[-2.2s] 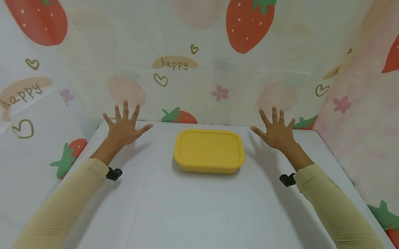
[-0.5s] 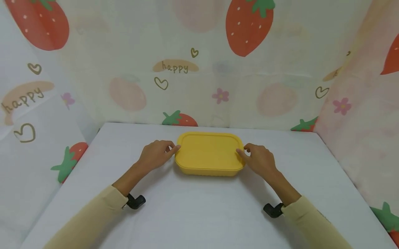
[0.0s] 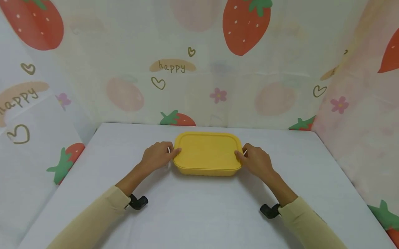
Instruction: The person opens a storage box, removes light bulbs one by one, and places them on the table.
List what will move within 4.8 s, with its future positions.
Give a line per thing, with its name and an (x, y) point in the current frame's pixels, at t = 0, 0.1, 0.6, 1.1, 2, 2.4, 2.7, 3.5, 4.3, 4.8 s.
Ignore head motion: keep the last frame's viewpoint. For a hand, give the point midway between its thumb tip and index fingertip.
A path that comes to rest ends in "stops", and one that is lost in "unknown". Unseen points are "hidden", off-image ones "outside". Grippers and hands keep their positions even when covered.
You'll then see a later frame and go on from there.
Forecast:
yellow plastic lid: (208, 151) (207, 152) (207, 150) (208, 151) (205, 171) (205, 179) (206, 190) (205, 204) stops
left hand: (176, 151) (175, 151) (175, 149) (173, 151) (167, 168) (168, 176) (166, 185) (166, 195) stops
right hand: (235, 151) (235, 152) (236, 151) (237, 151) (237, 169) (238, 176) (238, 183) (240, 199) stops

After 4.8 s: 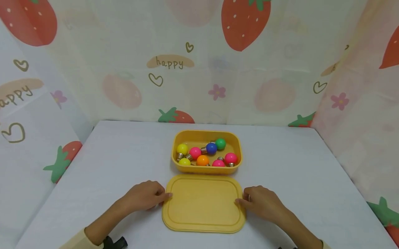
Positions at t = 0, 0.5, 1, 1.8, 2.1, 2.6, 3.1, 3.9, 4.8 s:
left hand: (166, 194) (165, 171) (168, 150) (177, 139) (178, 141) (178, 141) (178, 141) (182, 145) unknown
right hand: (236, 198) (236, 194) (231, 184) (221, 166) (218, 160) (213, 156) (210, 153) (204, 153) (198, 157)

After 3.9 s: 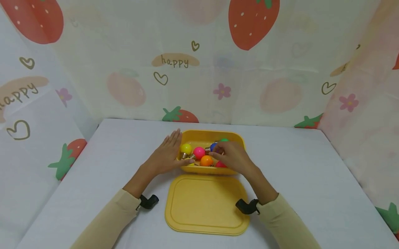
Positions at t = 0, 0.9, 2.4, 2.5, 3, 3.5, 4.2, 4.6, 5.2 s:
orange light bulb: (206, 161) (206, 161) (213, 152) (215, 150) (225, 144) (235, 139) (250, 134) (255, 135) (257, 141)
right hand: (208, 153) (202, 157) (209, 147) (210, 145) (220, 139) (231, 134) (245, 130) (250, 131) (253, 136)

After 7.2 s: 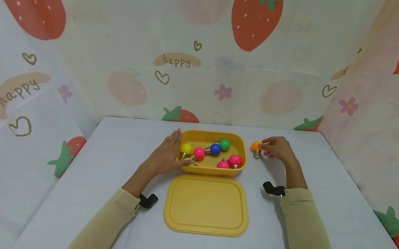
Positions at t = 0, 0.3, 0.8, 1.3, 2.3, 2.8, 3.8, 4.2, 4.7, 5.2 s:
right hand: (254, 143) (256, 138) (255, 131) (245, 132) (224, 139) (214, 144) (199, 152) (196, 152) (196, 151) (195, 148)

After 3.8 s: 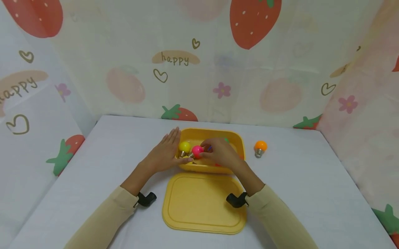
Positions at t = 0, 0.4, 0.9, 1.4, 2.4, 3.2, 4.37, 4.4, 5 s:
pink light bulb: (197, 152) (196, 150) (196, 150) (196, 149) (196, 148) (208, 144) (234, 143) (236, 143) (246, 143)
right hand: (197, 150) (195, 151) (195, 149) (194, 147) (194, 144) (204, 142) (231, 141) (232, 141) (241, 141)

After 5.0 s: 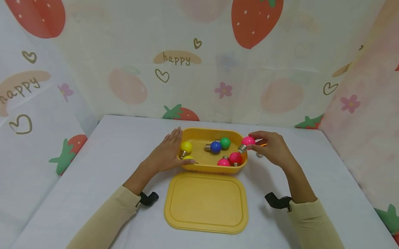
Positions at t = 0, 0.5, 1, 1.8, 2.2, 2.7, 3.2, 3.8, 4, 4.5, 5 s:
pink light bulb: (247, 143) (254, 143) (264, 142) (275, 143) (279, 146) (277, 149) (276, 151) (280, 156) stops
right hand: (243, 141) (251, 140) (259, 139) (270, 139) (273, 141) (271, 144) (270, 146) (271, 143) (271, 140) (265, 136) (251, 138)

